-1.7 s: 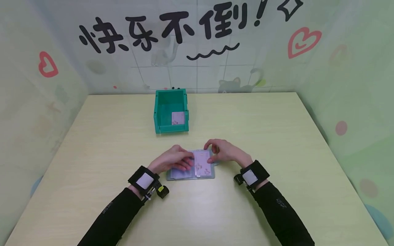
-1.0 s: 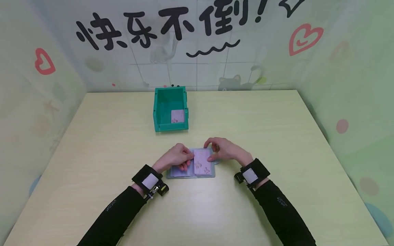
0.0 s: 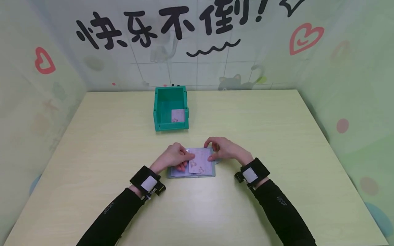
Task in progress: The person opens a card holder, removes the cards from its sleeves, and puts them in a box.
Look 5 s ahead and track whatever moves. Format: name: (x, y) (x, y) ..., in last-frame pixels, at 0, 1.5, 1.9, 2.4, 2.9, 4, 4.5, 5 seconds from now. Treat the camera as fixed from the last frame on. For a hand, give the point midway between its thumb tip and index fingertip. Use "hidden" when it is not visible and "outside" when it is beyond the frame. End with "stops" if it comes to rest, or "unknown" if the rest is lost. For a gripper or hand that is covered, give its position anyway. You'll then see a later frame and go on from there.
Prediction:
pink patterned card: (197, 161) (175, 123) (175, 113) (178, 113) stops
left hand: (190, 158) (169, 120) (168, 111) (173, 114) (176, 121) (193, 148) (192, 144) (191, 150)

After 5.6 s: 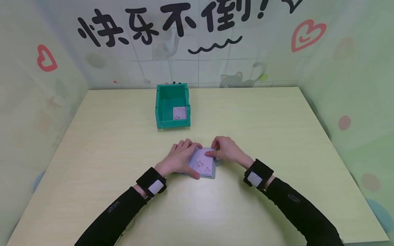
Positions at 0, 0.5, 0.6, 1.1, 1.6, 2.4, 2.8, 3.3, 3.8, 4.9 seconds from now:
gray card holder with clear sleeves: (193, 162) (196, 154) stops
pink patterned card: (205, 163) (207, 153) (208, 153) (207, 154) (206, 155) (203, 152) (196, 151) (190, 147) (178, 115) (179, 112)
left hand: (199, 160) (200, 152) (200, 150) (195, 146) (195, 148) (194, 148) (190, 145) (184, 141) (172, 111) (179, 119)

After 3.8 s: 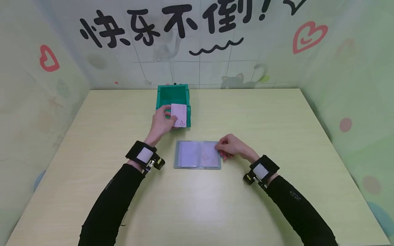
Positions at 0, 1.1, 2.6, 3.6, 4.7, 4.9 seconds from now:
left hand: (173, 112) (180, 120) (186, 144) (198, 153) stops

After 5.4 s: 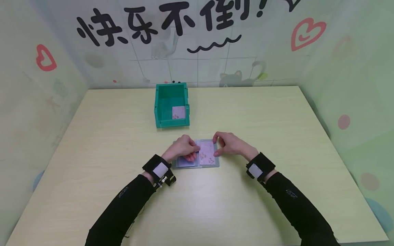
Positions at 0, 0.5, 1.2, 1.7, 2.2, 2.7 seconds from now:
pink patterned card: (207, 153) (204, 153) (199, 153) (187, 149) (178, 124) hidden
left hand: (197, 150) (195, 150) (192, 150) (183, 142) (172, 119) unknown

